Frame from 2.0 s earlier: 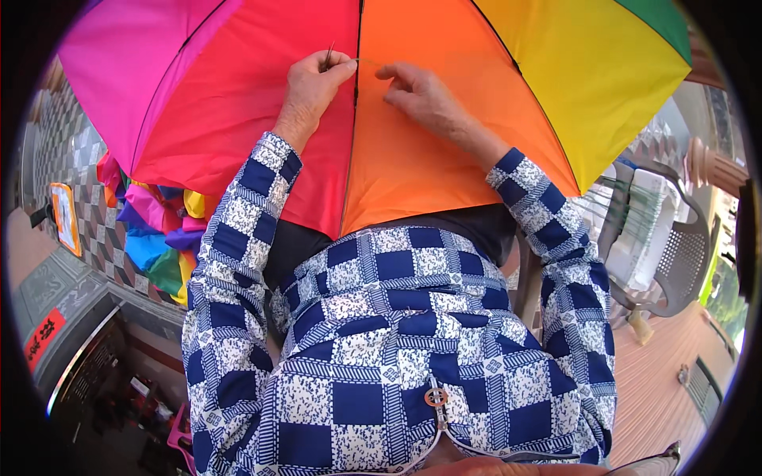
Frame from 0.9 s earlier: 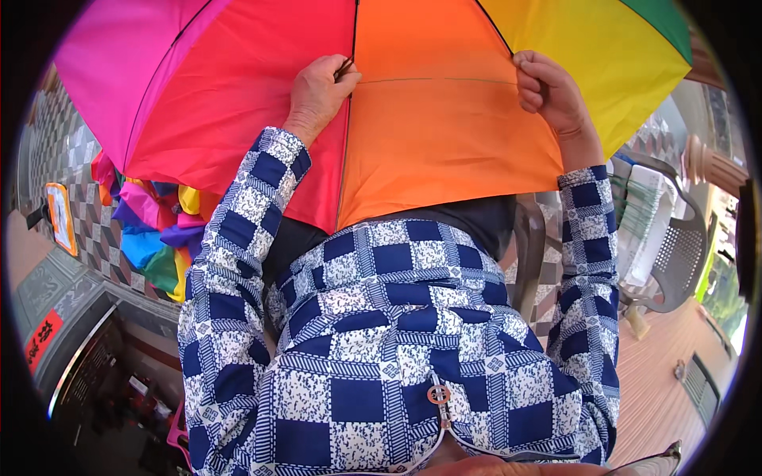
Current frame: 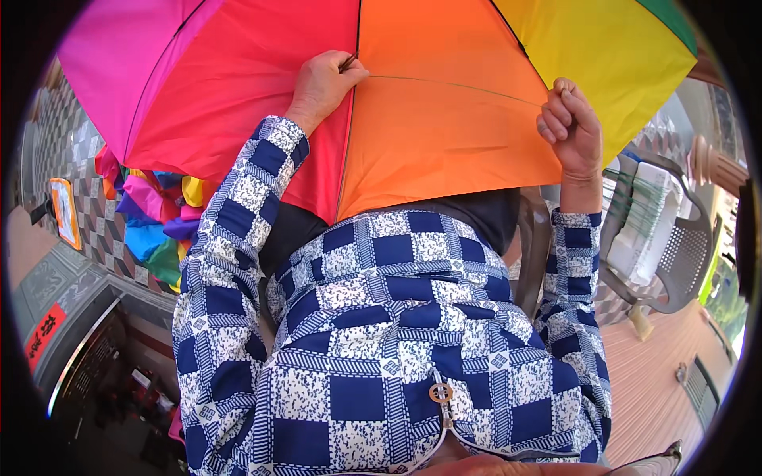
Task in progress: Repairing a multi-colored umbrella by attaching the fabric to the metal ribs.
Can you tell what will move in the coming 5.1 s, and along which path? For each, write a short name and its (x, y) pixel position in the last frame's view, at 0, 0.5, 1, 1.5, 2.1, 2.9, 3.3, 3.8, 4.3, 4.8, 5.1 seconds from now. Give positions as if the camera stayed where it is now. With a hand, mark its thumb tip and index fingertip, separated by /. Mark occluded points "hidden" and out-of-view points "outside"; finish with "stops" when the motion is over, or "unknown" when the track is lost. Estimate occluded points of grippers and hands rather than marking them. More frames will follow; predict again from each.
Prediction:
small black thread snips: (346, 63) (362, 80) (348, 86) (356, 83) (359, 82) (360, 81) (361, 81) (335, 78) (335, 62) (346, 61) (341, 59)
needle with green thread: (458, 84) (501, 77) (497, 83) (498, 85) (501, 90) (497, 92) (499, 107) (570, 161) (499, 135) (501, 139) (502, 141)
left hand: (360, 72)/(353, 65) (364, 86)/(359, 76) (348, 95)/(338, 80) (355, 95)/(341, 89) (358, 92)/(342, 90) (360, 89)/(343, 87) (354, 88)/(345, 90) (328, 84)/(319, 85) (350, 69)/(330, 75) (348, 67)/(337, 69) (350, 70)/(344, 72)
right hand: (567, 91)/(559, 90) (650, 99)/(643, 90) (655, 113)/(648, 101) (659, 123)/(651, 108) (654, 129)/(647, 118) (648, 135)/(641, 119) (659, 161)/(653, 148) (625, 188)/(613, 170) (447, 183)/(451, 180) (448, 189)/(449, 186) (448, 190)/(449, 186)

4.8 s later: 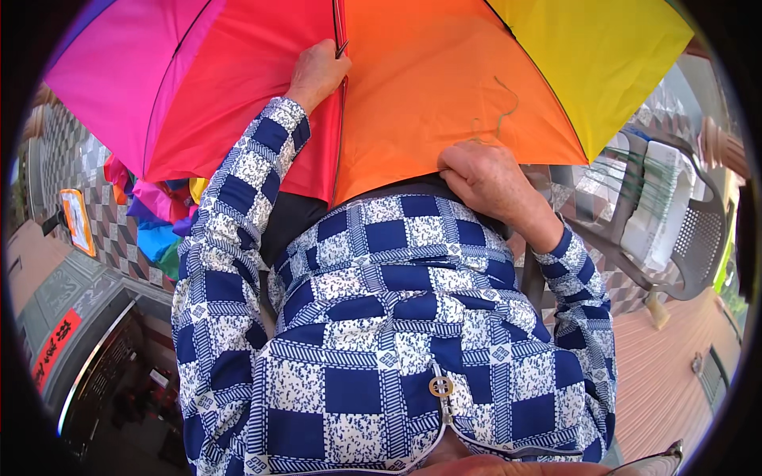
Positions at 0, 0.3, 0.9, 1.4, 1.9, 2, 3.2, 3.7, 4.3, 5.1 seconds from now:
rainbow umbrella: (367, 74) (368, 77) (370, 80) (354, 7) outside outside (366, 8) (372, 71) stops
small black thread snips: (341, 50) (335, 49) (342, 52) (308, 39) (255, 75) (214, 72) (257, 84) (341, 3) (355, 9) (358, 5)
needle with green thread: (502, 117) (504, 119) (505, 119) (503, 55) (550, 124) (549, 121) (580, 106) (464, 10) (502, 21) (490, 20)
left hand: (343, 56)/(333, 59) (345, 58)/(340, 61) (352, 59)/(347, 66) (320, 43)/(306, 52) (274, 78)/(260, 79) (229, 69)/(208, 69) (250, 99)/(244, 92) outside/(365, 6) (375, 1)/(376, 7) outside/(380, 2)
right hand: (450, 172)/(451, 168) (451, 173)/(451, 169) (451, 173)/(453, 169) (543, 87)/(543, 87) (548, 183)/(546, 178) (545, 183)/(543, 178) (586, 183)/(586, 185) (469, 10)/(464, 10) outside outside

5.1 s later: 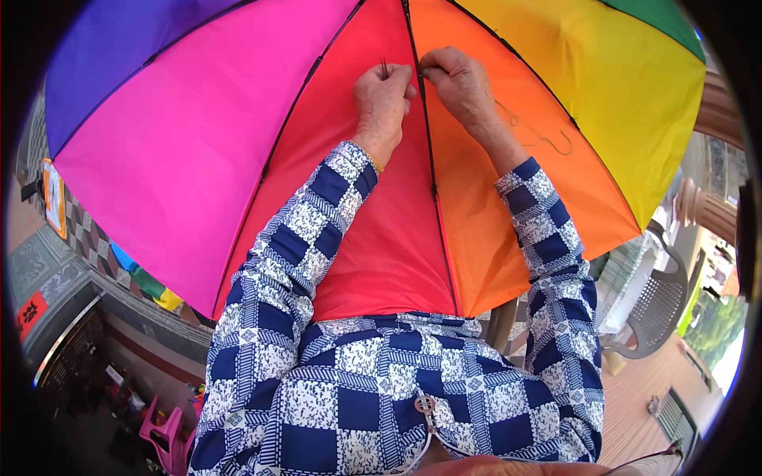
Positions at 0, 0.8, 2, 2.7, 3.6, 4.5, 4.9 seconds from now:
small black thread snips: (385, 71) (370, 73) (379, 78) (379, 78) (385, 68) (363, 74) (372, 74)
needle with green thread: (506, 115) (423, 69) (516, 66) (456, 65) (420, 70) (411, 69) (411, 67)
left hand: (408, 67)/(407, 74) (394, 64)/(390, 69) (399, 72)/(399, 79) (401, 75)/(402, 80) (407, 66)/(406, 70) (387, 69)/(383, 75) (395, 66)/(391, 71)
right hand: (429, 69)/(426, 65) (441, 74)/(440, 65) (632, 83)/(627, 76) (435, 74)/(436, 72) (426, 69)/(423, 66) (449, 91)/(449, 89) (446, 91)/(446, 90)

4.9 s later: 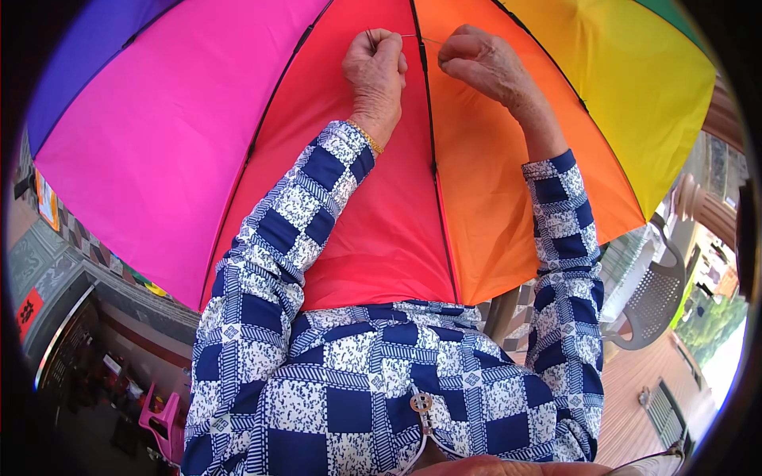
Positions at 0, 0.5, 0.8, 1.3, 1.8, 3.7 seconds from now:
small black thread snips: (371, 43) (390, 36) (386, 35) (370, 30) (403, 41) (391, 19)
needle with green thread: (414, 37) (430, 34) (431, 32) (493, 40) (533, 62) (488, 54)
left hand: (397, 36)/(392, 41) (417, 39)/(413, 44) (418, 36)/(413, 39) (400, 33)/(393, 37) (419, 45)/(408, 17) (418, 30)/(401, 34)
right hand: (452, 64)/(451, 62) (453, 30)/(452, 27) (460, 42)/(456, 30) (553, 48)/(550, 50) (650, 82)/(645, 79) (577, 49)/(577, 50)

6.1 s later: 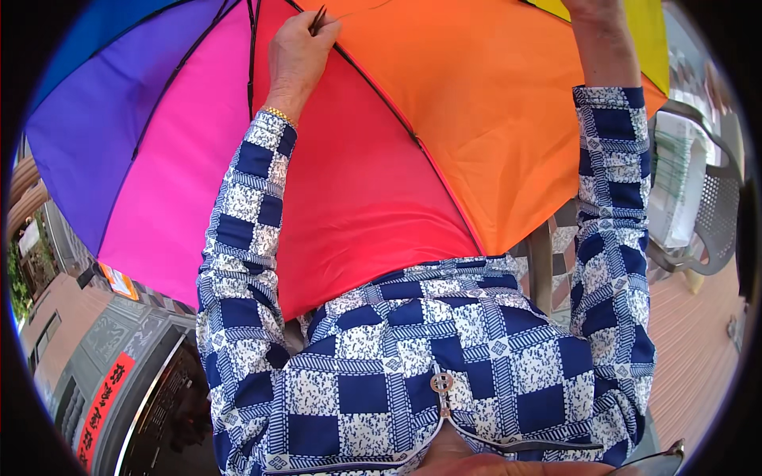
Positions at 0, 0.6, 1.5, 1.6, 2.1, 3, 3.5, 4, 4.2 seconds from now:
small black thread snips: (317, 23) outside (356, 22) (357, 22) (326, 33) (348, 44) (366, 44) (320, 70) (302, 79)
needle with green thread: (371, 8) (378, 1) (432, 8) (414, 8) (424, 19) (407, 19) (478, 70) (601, 231) (573, 263)
left hand: (342, 22)/(335, 18) outside (358, 29)/(345, 21) (357, 27)/(343, 20) (359, 22)/(351, 31) (355, 50)/(336, 44) (362, 50)/(343, 44) (343, 68)/(338, 75) (325, 79)/(322, 88)
right hand: outside (377, 8)/(372, 6) outside outside outside unknown

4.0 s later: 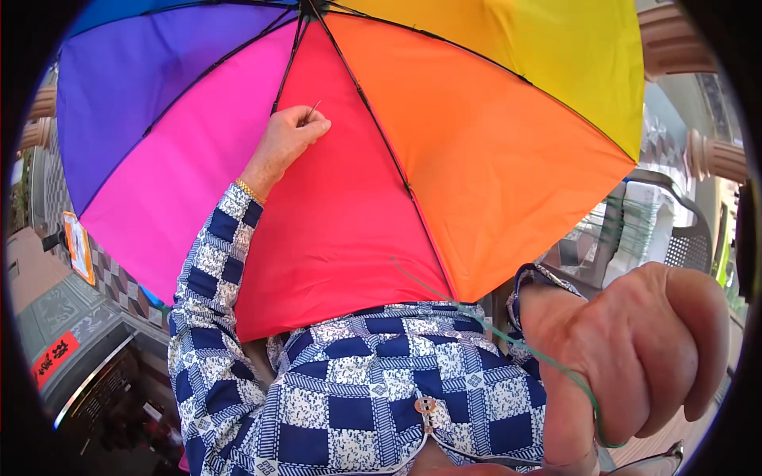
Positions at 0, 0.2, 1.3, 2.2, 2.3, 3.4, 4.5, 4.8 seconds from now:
rainbow umbrella: (345, 119) (345, 119) (339, 60) (329, 83) (323, 88) (332, 120) (331, 131) (330, 136)
small black thread snips: (306, 118) (287, 123) (278, 183) (277, 141) (294, 133) (306, 182) (293, 176) (298, 175)
needle with green thread: (536, 351) (500, 378) hidden (480, 268) (478, 242) (449, 169) (325, 145) (321, 143)
left hand: (328, 120)/(322, 126) (308, 128)/(304, 136) (269, 191)/(260, 189) (281, 148)/(272, 151) (298, 138)/(293, 145) (303, 142)/(314, 150) (299, 149)/(309, 152) (307, 149)/(312, 151)
right hand: (713, 363)/(702, 387) (657, 417)/(641, 439) (468, 296)/(470, 288) (521, 246)/(527, 248) (548, 213)/(554, 214) (465, 178)/(457, 164) (334, 147)/(336, 145) (327, 141)/(324, 140)

